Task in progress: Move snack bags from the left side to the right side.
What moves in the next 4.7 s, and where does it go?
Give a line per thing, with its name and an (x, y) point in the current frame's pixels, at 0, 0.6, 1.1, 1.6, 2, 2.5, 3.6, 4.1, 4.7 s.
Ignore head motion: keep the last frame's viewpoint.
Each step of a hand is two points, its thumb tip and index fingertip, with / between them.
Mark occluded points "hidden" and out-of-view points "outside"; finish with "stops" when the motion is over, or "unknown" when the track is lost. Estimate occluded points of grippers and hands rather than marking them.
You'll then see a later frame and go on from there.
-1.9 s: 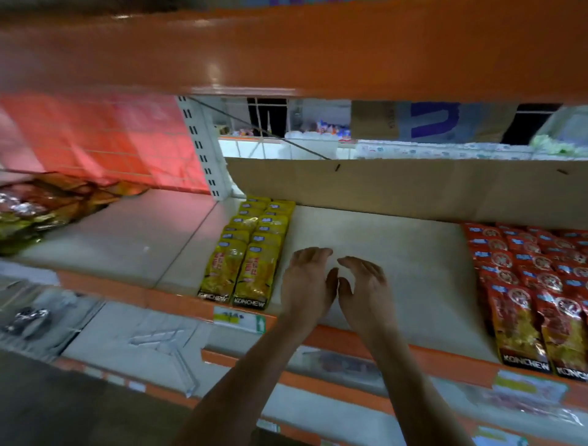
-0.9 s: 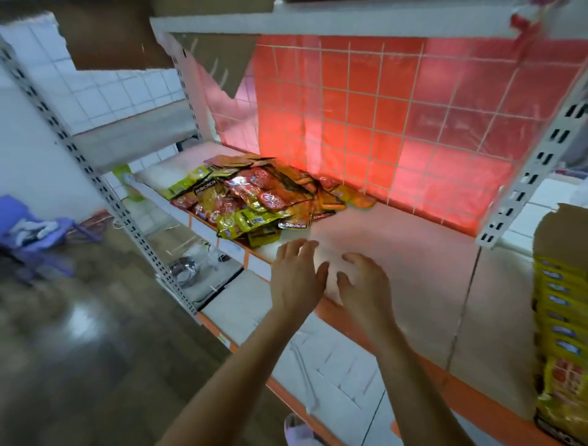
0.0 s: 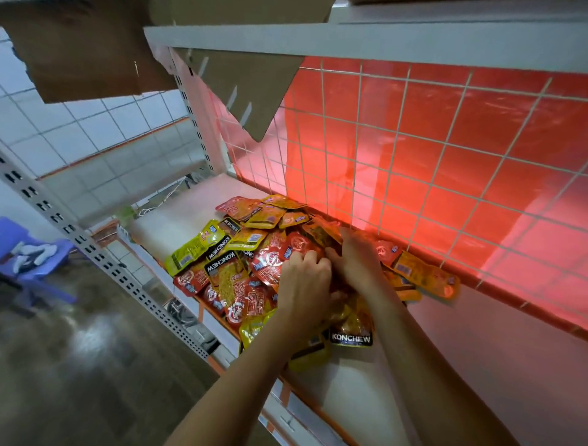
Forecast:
yellow snack bag: hidden (379, 281) (491, 429) outside outside outside outside outside outside
red snack bag: hidden (373, 324) outside outside outside hidden outside outside hidden
red snack bag: hidden hidden (371, 307) (462, 359) stops
left hand: (346, 286)/(325, 263) (349, 310)/(353, 307) (405, 402)/(440, 403) outside outside outside outside outside outside
right hand: (325, 248)/(337, 231) (379, 284)/(384, 292) outside/(484, 423) outside outside outside outside outside unknown

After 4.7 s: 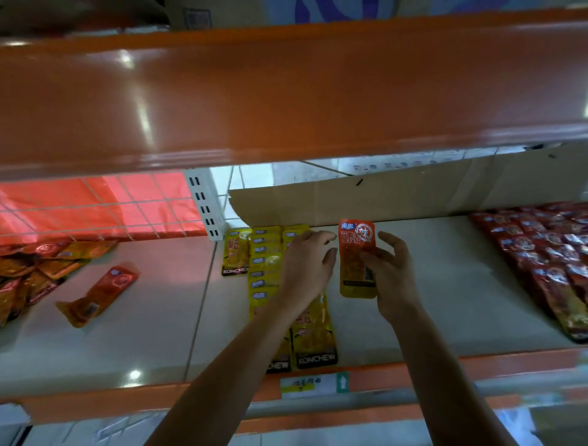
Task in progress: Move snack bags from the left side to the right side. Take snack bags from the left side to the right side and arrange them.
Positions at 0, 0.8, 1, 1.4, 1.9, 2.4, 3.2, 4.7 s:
red snack bag: (357, 258) (496, 264) (475, 257) (466, 241) (464, 232) stops
red snack bag: (98, 296) (98, 296) (98, 296) (98, 296) (98, 296) (98, 296) (98, 296) (102, 267)
left hand: (333, 247)/(333, 234) (498, 269)/(482, 253) (480, 257)/(449, 236) (485, 254)/(469, 242) (489, 243)/(470, 234) (449, 235)/(439, 223) (197, 271)/(195, 255) (108, 268)/(106, 266)
right hand: (361, 253)/(373, 235) (512, 247)/(502, 254) (521, 244)/(509, 239) (516, 237)/(510, 230) (507, 249)/(498, 236) (474, 247)/(466, 233) (212, 279)/(208, 261) (99, 285)/(113, 284)

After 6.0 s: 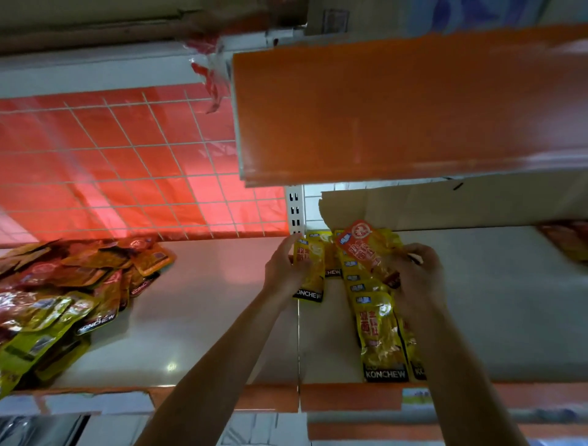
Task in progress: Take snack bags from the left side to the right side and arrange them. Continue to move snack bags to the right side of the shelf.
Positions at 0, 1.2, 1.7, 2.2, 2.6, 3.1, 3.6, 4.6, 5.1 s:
red snack bag: (369, 254) (412, 261) (519, 250) outside outside outside outside hidden hidden
yellow snack bag: (310, 269) (331, 259) (322, 260) stops
left hand: (313, 258)/(302, 234) (336, 245)/(327, 231) (491, 249)/(467, 233) (570, 259)/(530, 231) (585, 259)/(552, 241) outside/(559, 240) (585, 248)/(562, 245) (326, 277)/(316, 263) (185, 286)/(167, 266)
right hand: (382, 257)/(396, 247) (421, 265)/(423, 260) (514, 259)/(522, 252) outside outside outside outside (336, 282)/(327, 262) (205, 287)/(202, 263)

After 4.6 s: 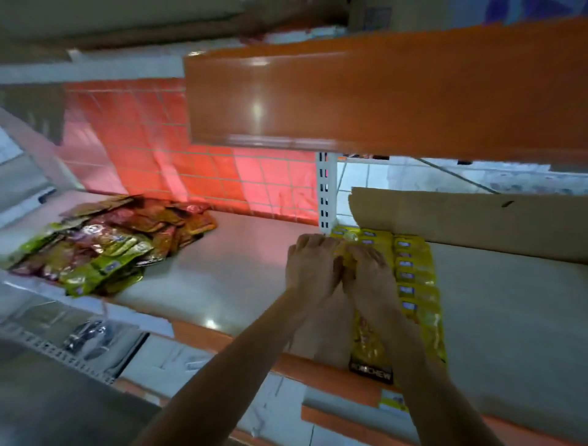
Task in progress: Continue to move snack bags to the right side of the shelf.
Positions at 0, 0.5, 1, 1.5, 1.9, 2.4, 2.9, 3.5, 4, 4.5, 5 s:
red snack bag: hidden (154, 244) (153, 233) (151, 228) (171, 227) (236, 237) (291, 228) (348, 246) (377, 259) (396, 269) (410, 271)
yellow snack bag: hidden hidden hidden hidden (213, 239) (284, 261) (335, 238) (376, 240) (379, 222) (340, 256) (342, 261)
left hand: (338, 267)/(333, 253) (219, 248)/(209, 229) (163, 252)/(164, 235) (164, 235)/(168, 234) (177, 217)/(174, 222) (245, 239)/(241, 232) (302, 236)/(303, 229) (361, 263)/(362, 257) (351, 253)/(350, 233) (334, 257)/(338, 256) (338, 258)/(335, 254)
right hand: (346, 273)/(344, 254) (234, 252)/(236, 232) (172, 253)/(172, 245) (174, 242)/(176, 241) (231, 212)/(229, 213) (308, 240)/(296, 224) (335, 237)/(333, 251) (378, 249)/(371, 268) (386, 258)/(382, 260) (410, 261)/(406, 263) (424, 265)/(422, 263)

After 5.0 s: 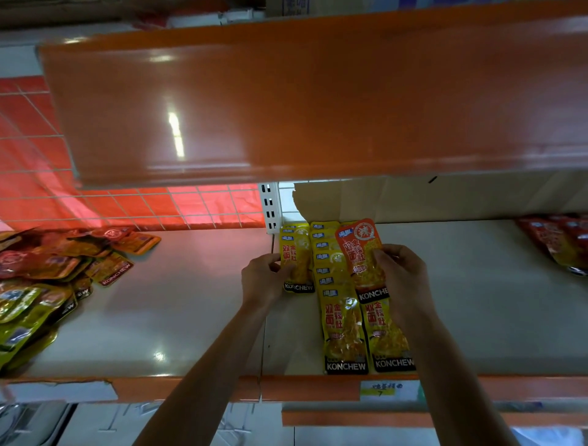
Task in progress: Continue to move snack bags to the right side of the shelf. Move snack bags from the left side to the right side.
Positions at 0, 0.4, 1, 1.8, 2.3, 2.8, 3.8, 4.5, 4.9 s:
red snack bag: (364, 260) (367, 259) (481, 254) outside outside outside hidden hidden hidden
left hand: (292, 259)/(287, 255) (289, 255)/(276, 243) (441, 247)/(427, 233) (566, 264)/(562, 260) (559, 253)/(559, 259) (557, 254)/(552, 261) (248, 283)/(247, 264) (36, 343)/(9, 324) outside
right hand: (374, 250)/(372, 249) (375, 250)/(372, 248) (465, 253)/(456, 243) outside outside outside (262, 279)/(260, 261) (42, 348)/(28, 330) (11, 347)/outside

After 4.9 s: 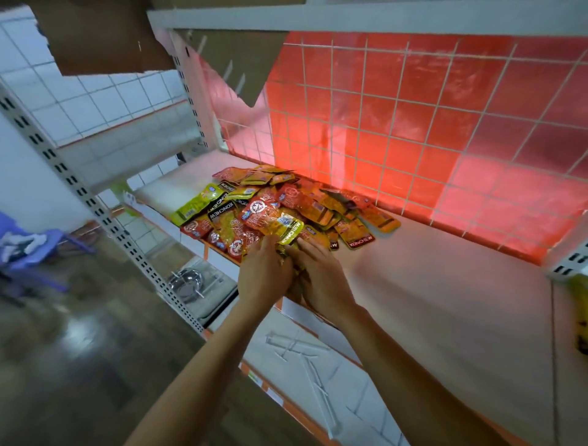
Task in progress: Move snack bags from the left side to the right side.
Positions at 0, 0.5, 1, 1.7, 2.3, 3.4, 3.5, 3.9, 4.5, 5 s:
yellow snack bag: hidden (364, 232) (441, 269) outside outside outside outside outside outside outside
yellow snack bag: hidden (366, 271) (459, 298) outside outside outside outside outside outside outside
left hand: (288, 252)/(277, 238) (357, 249)/(356, 250) (418, 273)/(418, 273) (569, 355)/(571, 322) outside outside outside outside/(580, 318) outside outside
right hand: (295, 269)/(285, 249) (376, 234)/(372, 241) (467, 275)/(452, 272) outside outside outside outside outside outside outside

